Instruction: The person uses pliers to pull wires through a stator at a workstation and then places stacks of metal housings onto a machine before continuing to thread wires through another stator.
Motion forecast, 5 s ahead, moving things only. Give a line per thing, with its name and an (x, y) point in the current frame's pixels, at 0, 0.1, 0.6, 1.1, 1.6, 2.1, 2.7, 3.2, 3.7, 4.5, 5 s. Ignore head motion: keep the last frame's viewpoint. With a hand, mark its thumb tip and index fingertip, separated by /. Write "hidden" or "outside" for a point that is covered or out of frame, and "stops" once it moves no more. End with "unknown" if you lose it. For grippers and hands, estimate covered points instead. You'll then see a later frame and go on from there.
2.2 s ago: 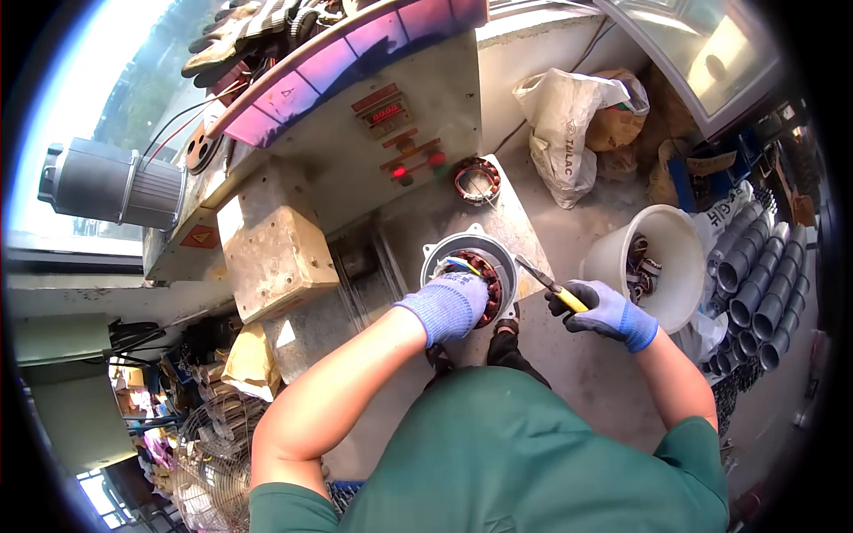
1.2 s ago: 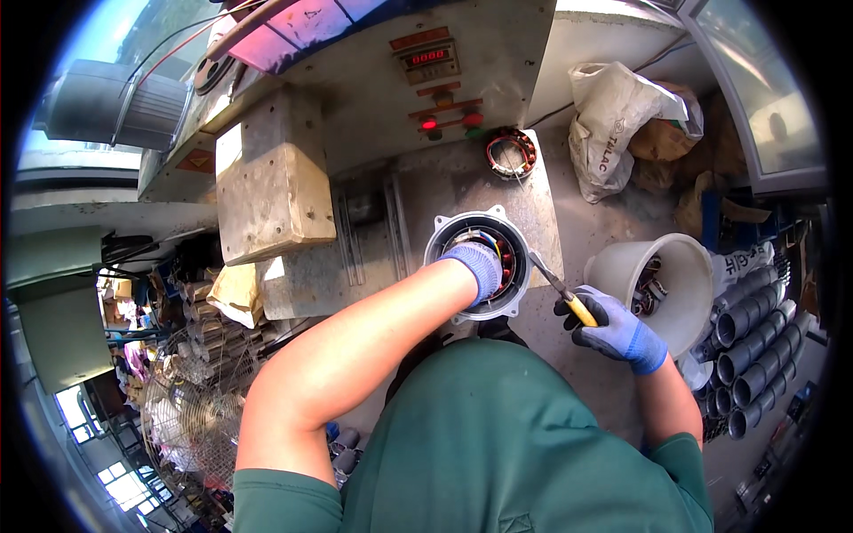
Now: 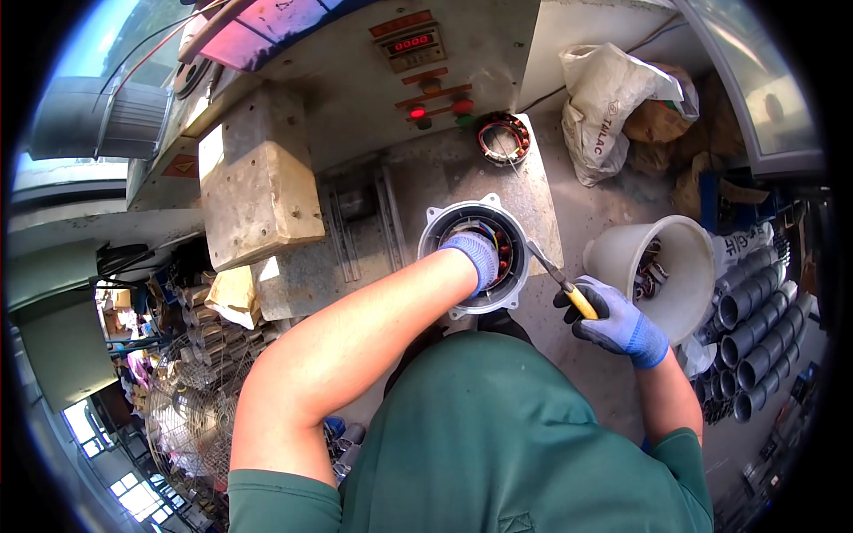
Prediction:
yellow-handled pliers: (566, 285) (566, 286) (564, 285) (557, 289) (560, 264) (560, 267) (564, 290) (539, 283) (529, 284) (502, 304) (519, 328)
copper-wound stator with wires: (477, 255) (477, 255) (475, 253) (473, 252) (474, 250) (472, 250) (471, 235) (469, 237) (475, 237) (475, 241) (477, 246)
left hand: (487, 268)/(483, 260) (487, 268)/(483, 259) (487, 268)/(483, 261) (477, 274)/(478, 265) (483, 274)/(476, 265) (481, 271)/(475, 262) (464, 251)/(469, 244) (479, 256)/(484, 244) (466, 257)/(470, 251) (472, 267)/(473, 260) (477, 268)/(478, 262)
right hand: (581, 327)/(566, 304) (580, 327)/(565, 304) (579, 329)/(564, 305) (568, 331)/(556, 307) (534, 298)/(536, 281) (526, 300)/(529, 278) (533, 319)/(540, 296) (493, 313)/(505, 298) (497, 315)/(508, 287) (498, 338)/(497, 324) (534, 353)/(532, 334)

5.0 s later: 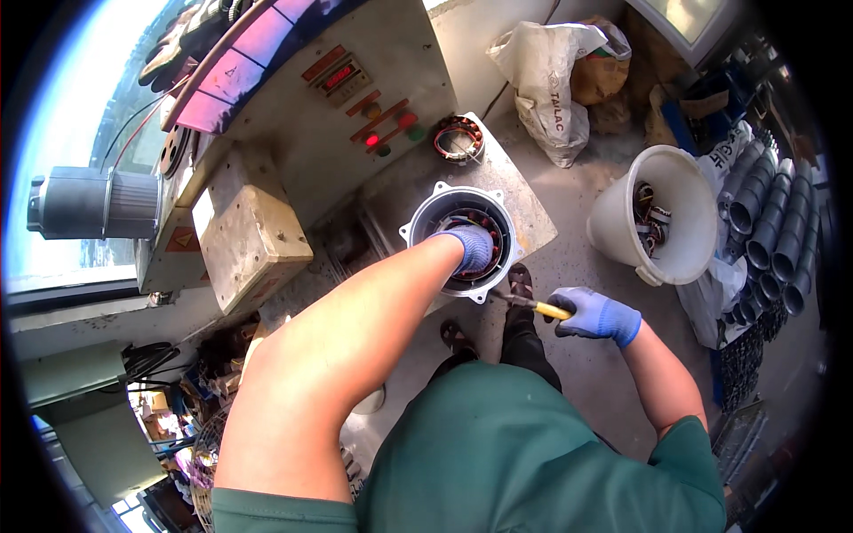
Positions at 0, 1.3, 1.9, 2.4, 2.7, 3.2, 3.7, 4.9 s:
yellow-handled pliers: (534, 305) (540, 313) (515, 294) (537, 269) (534, 263) (585, 253) (580, 273) (570, 278)
left hand: (474, 264)/(475, 260) (482, 265)/(482, 262) (487, 263)/(487, 260) (488, 268)/(487, 260) (485, 270)/(485, 264) (480, 274)/(476, 271) (486, 267)/(482, 259) (402, 308)/(384, 256)
right hand: (558, 324)/(550, 307) (559, 337)/(546, 321) (524, 311)/(507, 295) (536, 289)/(539, 267) (532, 290)/(527, 265) (586, 286)/(583, 277) (607, 302)/(578, 281) (591, 307)/(579, 289)

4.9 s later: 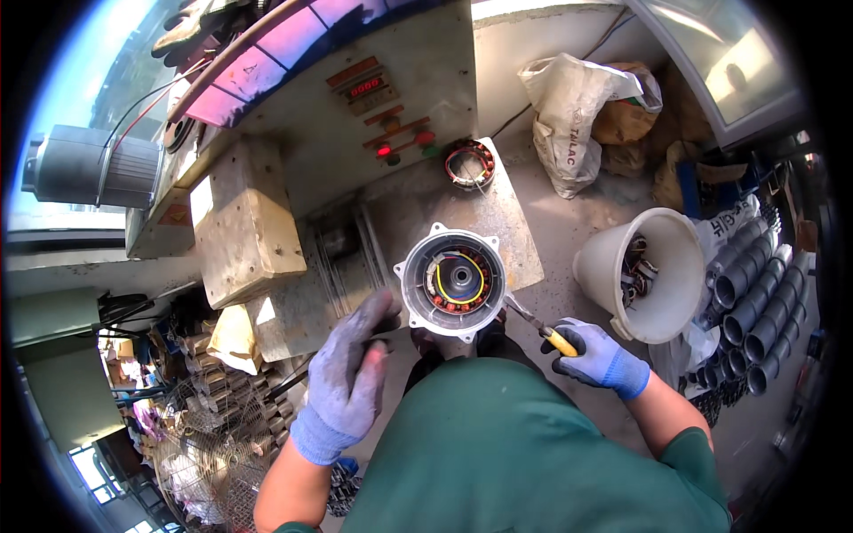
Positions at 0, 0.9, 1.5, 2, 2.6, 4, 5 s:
yellow-handled pliers: (545, 330) (530, 400) (497, 463) (494, 448) (496, 421) (502, 441) (437, 450)
grey metal motor housing: (452, 282) (514, 343) (542, 472) (540, 459) (539, 433) (539, 470) (541, 472)
copper-wound stator with wires: (457, 281) (509, 381) (548, 520) (553, 487) (550, 453) (541, 473) (540, 471)
left hand: (387, 347)/(378, 292) (342, 366)/(339, 367) (464, 317)/(458, 316) (497, 382)/(487, 393) (497, 405)/(484, 415) (495, 402)/(478, 405) (497, 423)/(492, 423)
right hand: (558, 362)/(551, 342) (509, 442)/(514, 425) (489, 485)/(490, 481) (497, 459)/(497, 459) (499, 430)/(502, 430) (508, 441)/(509, 442) (433, 464)/(429, 463)

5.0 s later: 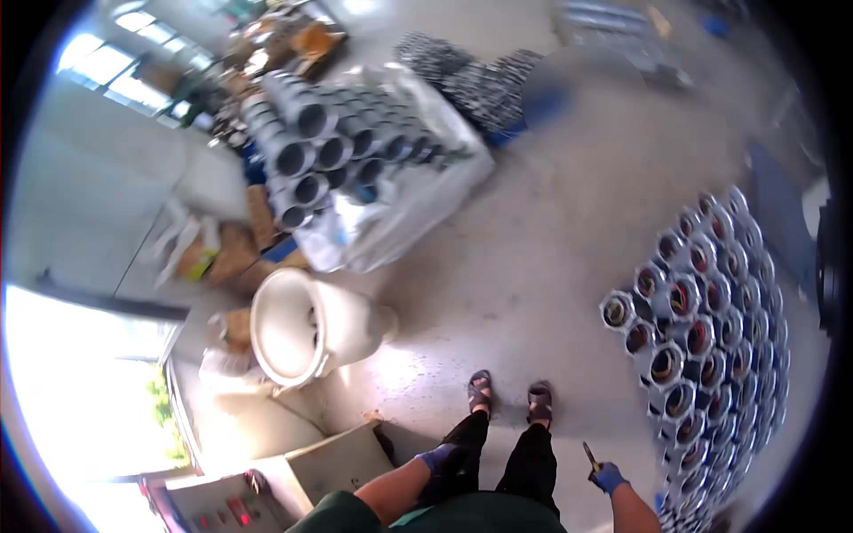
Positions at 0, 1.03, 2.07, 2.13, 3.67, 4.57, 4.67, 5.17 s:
yellow-handled pliers: (592, 458) (524, 368) hidden hidden (306, 455) hidden hidden hidden
left hand: (471, 452)/(476, 454) (414, 527)/(426, 520) (324, 411)/(344, 415) (324, 396)/(344, 406) outside (427, 283)/(429, 291) (435, 266)/(435, 275) (448, 177)/(446, 181)
right hand: (591, 476)/(593, 477) (536, 396)/(536, 376) (352, 430)/(349, 423) (351, 421)/(348, 415) (365, 411)/(369, 402) (611, 403)/(616, 408) (614, 388)/(614, 398) (606, 351)/(614, 352)

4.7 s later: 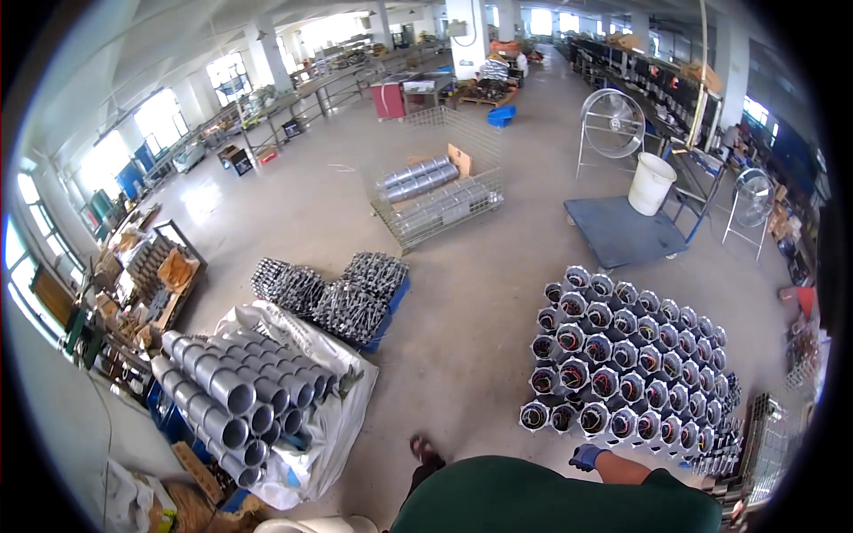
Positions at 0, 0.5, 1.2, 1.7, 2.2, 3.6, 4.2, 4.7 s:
left hand: (392, 480)/(395, 485) (356, 410)/(357, 412) (392, 295)/(390, 293) (407, 237)/(407, 239) (408, 220)/(411, 224) (440, 202)/(441, 208) (456, 198)/(450, 200) (390, 271)/(386, 281)
right hand: (568, 463)/(575, 466) (546, 449)/(551, 445) (548, 245)/(553, 246) (516, 200)/(519, 205) (497, 181)/(502, 184) (489, 184)/(492, 188) (471, 174)/(473, 174) (465, 184)/(466, 185)

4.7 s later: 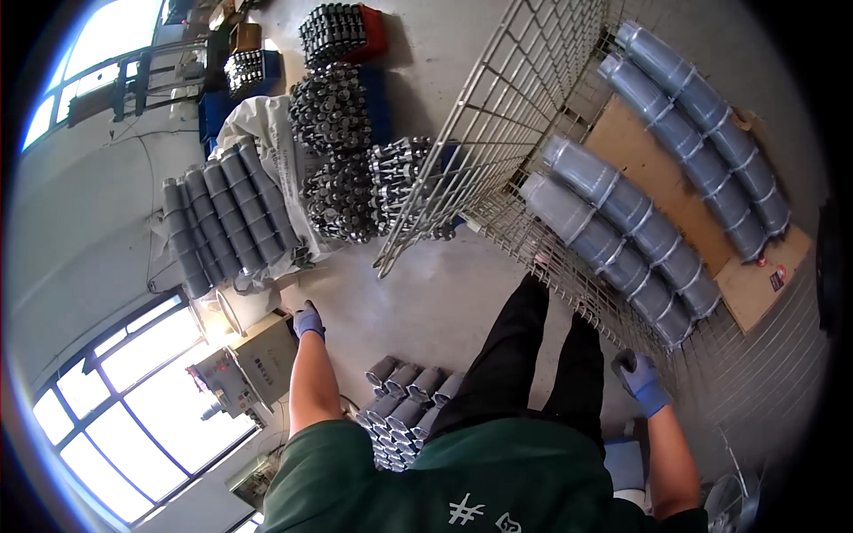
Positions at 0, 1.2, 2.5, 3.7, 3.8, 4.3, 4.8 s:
double stack of metal housings: (620, 240) (620, 241) (656, 363) (262, 449) (257, 446) (258, 434) (264, 438)
left hand: (321, 306)/(311, 308) (515, 156)/(508, 149) (444, 286)/(457, 288) (320, 486)/(320, 476) (320, 488)/(320, 477) (319, 486)/(322, 481) (310, 491)/(312, 486)
right hand: (614, 363)/(619, 358) (684, 314)/(685, 309) (773, 406)/(772, 388) (203, 387)/(199, 377) (204, 382)/(197, 376) (218, 381)/(219, 379) (239, 401)/(242, 397)

